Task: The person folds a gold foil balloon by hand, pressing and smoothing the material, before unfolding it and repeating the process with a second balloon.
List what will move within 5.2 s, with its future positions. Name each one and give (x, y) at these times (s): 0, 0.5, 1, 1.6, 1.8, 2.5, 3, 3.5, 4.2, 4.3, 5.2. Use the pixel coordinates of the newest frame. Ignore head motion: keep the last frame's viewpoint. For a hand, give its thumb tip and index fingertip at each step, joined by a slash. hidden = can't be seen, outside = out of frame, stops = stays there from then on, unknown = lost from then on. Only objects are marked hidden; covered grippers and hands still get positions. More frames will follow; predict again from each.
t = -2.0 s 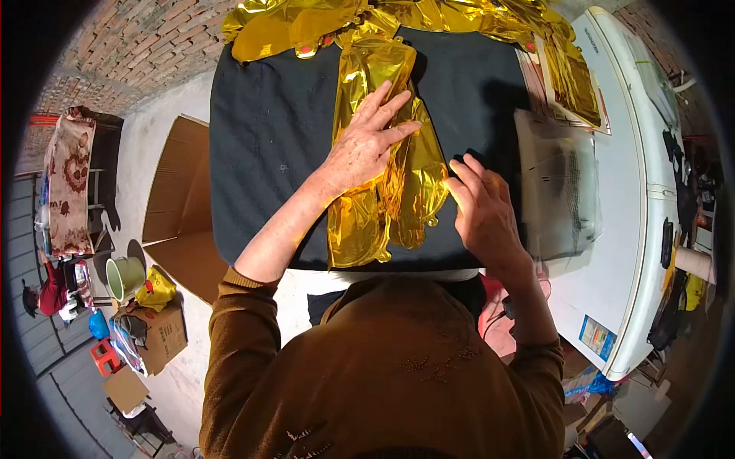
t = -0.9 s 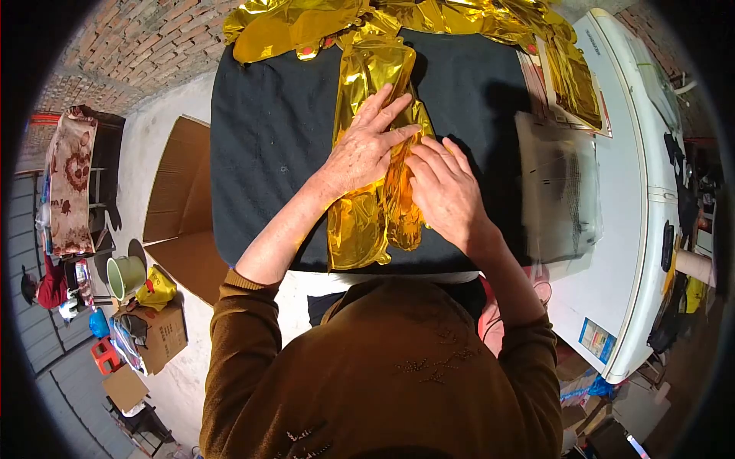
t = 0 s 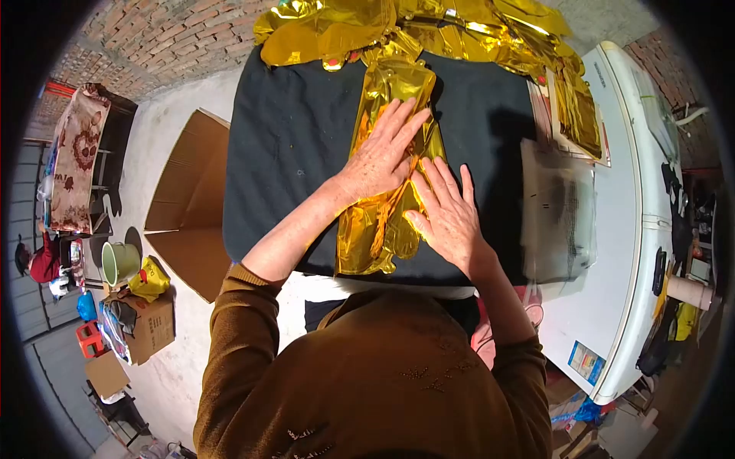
gold foil balloon: (393, 172) (393, 168) (395, 165) (402, 164) (400, 165) (401, 163) (404, 171) (409, 178) (402, 175) (400, 175) (391, 175)
left hand: (402, 155)/(427, 109) (399, 150)/(415, 109) (398, 150)/(411, 114) (402, 151)/(414, 120) (407, 151)/(415, 118) (412, 150)/(411, 116) (408, 170)/(413, 136) (404, 182)/(410, 148) (408, 179)/(412, 146) (403, 176)/(408, 143) (366, 147)/(368, 123)
right hand: (410, 213)/(416, 175) (422, 146)/(434, 120) (422, 113)/(423, 101) (433, 112)/(446, 96) (425, 107)/(441, 106) (429, 96)/(436, 96) (433, 123)/(439, 125) (427, 122)/(441, 126) (419, 117)/(437, 125) stops

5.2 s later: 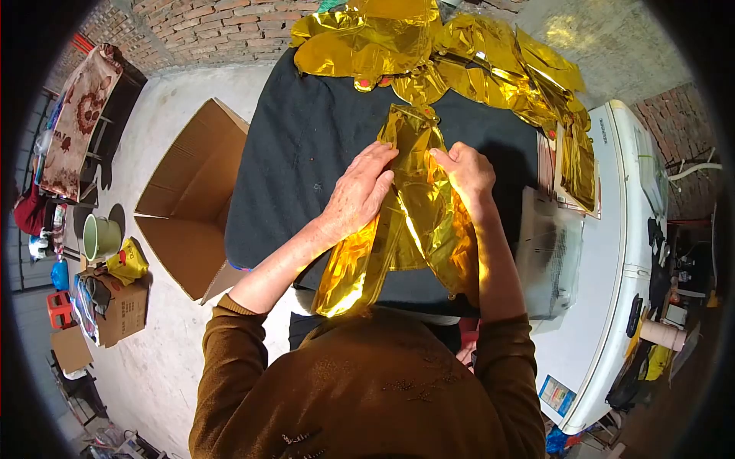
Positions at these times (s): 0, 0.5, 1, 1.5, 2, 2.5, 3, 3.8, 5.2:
gold foil balloon: (404, 204) (407, 205) (410, 204) (410, 201) (409, 202) (409, 202) (410, 208) (408, 219) (399, 214)
left hand: (389, 175)/(394, 152) (393, 173)/(403, 156) (420, 159)/(420, 139) (417, 156)/(419, 138) (416, 158)/(419, 137) (416, 160)/(418, 134) (423, 168)/(424, 137) (429, 191)/(423, 137) (430, 184)/(426, 138)
right hand: (432, 153)/(453, 164) (431, 152)/(453, 163) (436, 151)/(451, 162) (432, 127)/(440, 126) (427, 128)/(439, 129) (427, 131)/(442, 131) (448, 176)/(468, 175) (455, 217)/(473, 214) (387, 258)/(409, 245)

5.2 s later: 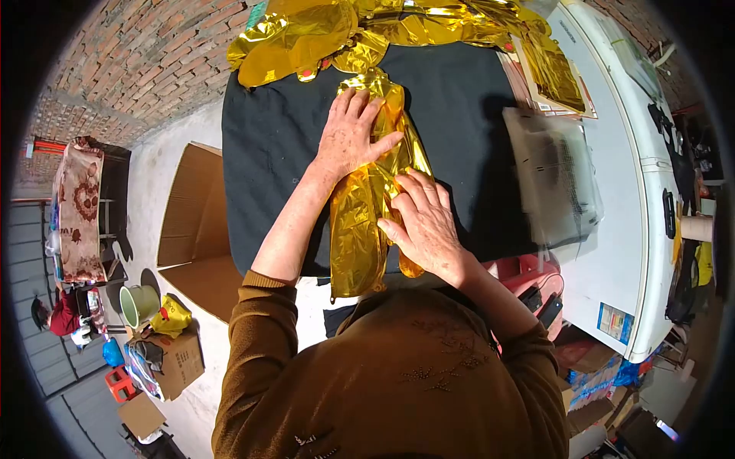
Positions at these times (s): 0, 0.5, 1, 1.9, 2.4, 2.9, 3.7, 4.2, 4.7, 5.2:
gold foil balloon: (379, 178) (374, 180) (376, 183) (377, 179) (375, 185) (369, 186) (360, 187) (358, 187) (354, 187) (348, 193)
left hand: (400, 138)/(380, 97) (405, 148)/(377, 96) (404, 149)/(378, 95) (390, 144)/(382, 94) (378, 161)/(373, 106) (325, 185)/(313, 150) (352, 262)/(336, 235) (318, 243)/(308, 244) (298, 237)/(285, 236) (312, 246)/(279, 237)
right hand: (380, 224)/(398, 204) (394, 218)/(402, 203) (412, 227)/(406, 181) (379, 148)/(387, 103) (380, 146)/(387, 106) unknown

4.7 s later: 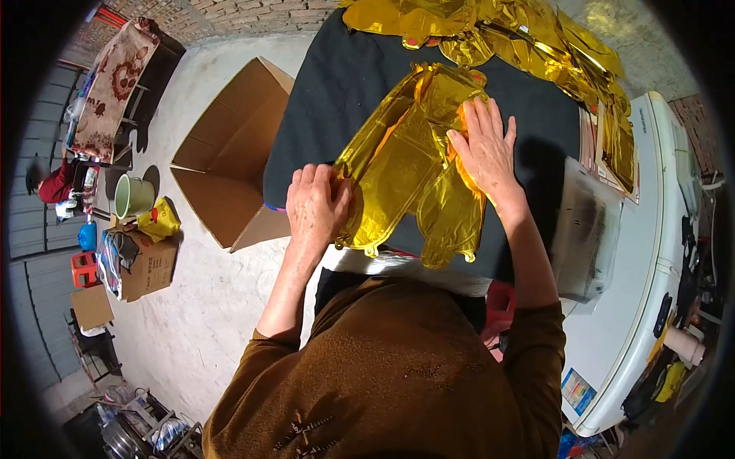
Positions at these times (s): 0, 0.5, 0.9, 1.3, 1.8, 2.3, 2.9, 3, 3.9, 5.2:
gold foil balloon: (418, 161) (413, 163) (412, 163) (410, 163) (411, 162) (416, 161) (427, 160) (426, 159) (435, 160) (446, 156)
left hand: (344, 184)/(332, 177) (353, 198)/(324, 176) (352, 201)/(324, 174) (347, 199)/(321, 176) (345, 194)/(323, 179) (339, 206)/(333, 198) (341, 219)/(343, 211) (345, 226)/(345, 217) (403, 187)/(410, 145) (436, 175)/(435, 141)
right hand: (451, 134)/(469, 104) (432, 110)/(411, 81) (398, 122)/(376, 104) (394, 119)/(388, 106) (394, 114)/(376, 106) (393, 112)/(391, 108) (408, 115)/(406, 113) (408, 115)/(406, 112) (419, 112)/(411, 105) (492, 191)/(513, 195)

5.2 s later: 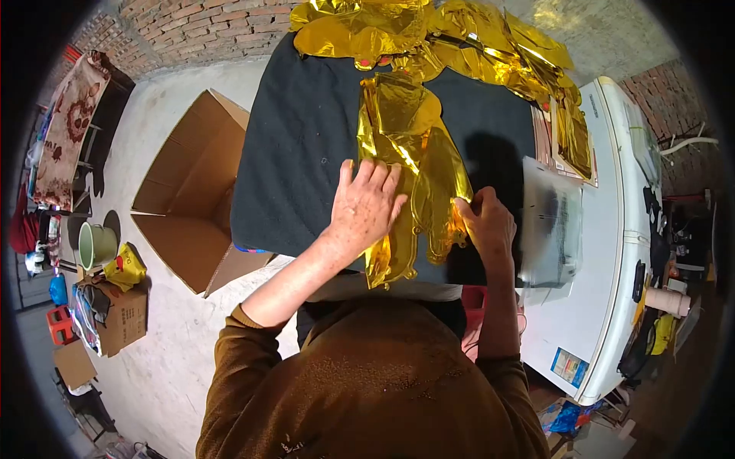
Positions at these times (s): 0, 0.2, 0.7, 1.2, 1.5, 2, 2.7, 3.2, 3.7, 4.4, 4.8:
left hand: (402, 196)/(398, 163) (403, 184)/(407, 157) (414, 176)/(420, 138) (417, 177)/(417, 141) (423, 180)/(418, 140) unknown
right hand: (457, 202)/(477, 203) (452, 202)/(478, 198) (451, 210)/(467, 211) (454, 206)/(477, 199) (456, 205)/(471, 206) (457, 206)/(464, 203) (415, 204)/(422, 198) (397, 219)/(415, 210) (406, 226)/(408, 212) (402, 228)/(404, 215) (410, 235)/(422, 210)

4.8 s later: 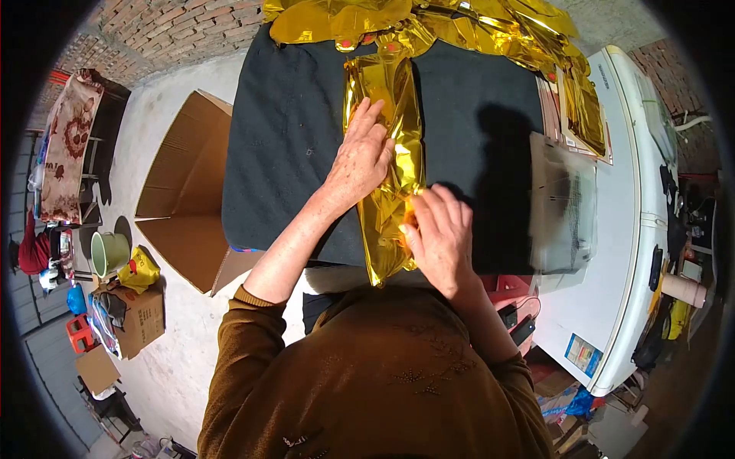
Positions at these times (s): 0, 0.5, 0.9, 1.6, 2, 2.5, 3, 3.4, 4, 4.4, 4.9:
left hand: (391, 141)/(381, 140) (386, 144)/(387, 121) (389, 154)/(410, 121) unknown
right hand: (405, 225)/(416, 199) (411, 190)/(414, 169) (403, 210)/(405, 188) (391, 234)/(399, 192) (396, 266)/(401, 223) (399, 272)/(387, 235) (394, 255)/(384, 229) (407, 238)/(394, 222) (415, 233)/(405, 208) (404, 236)/(389, 218) (409, 232)/(398, 217)

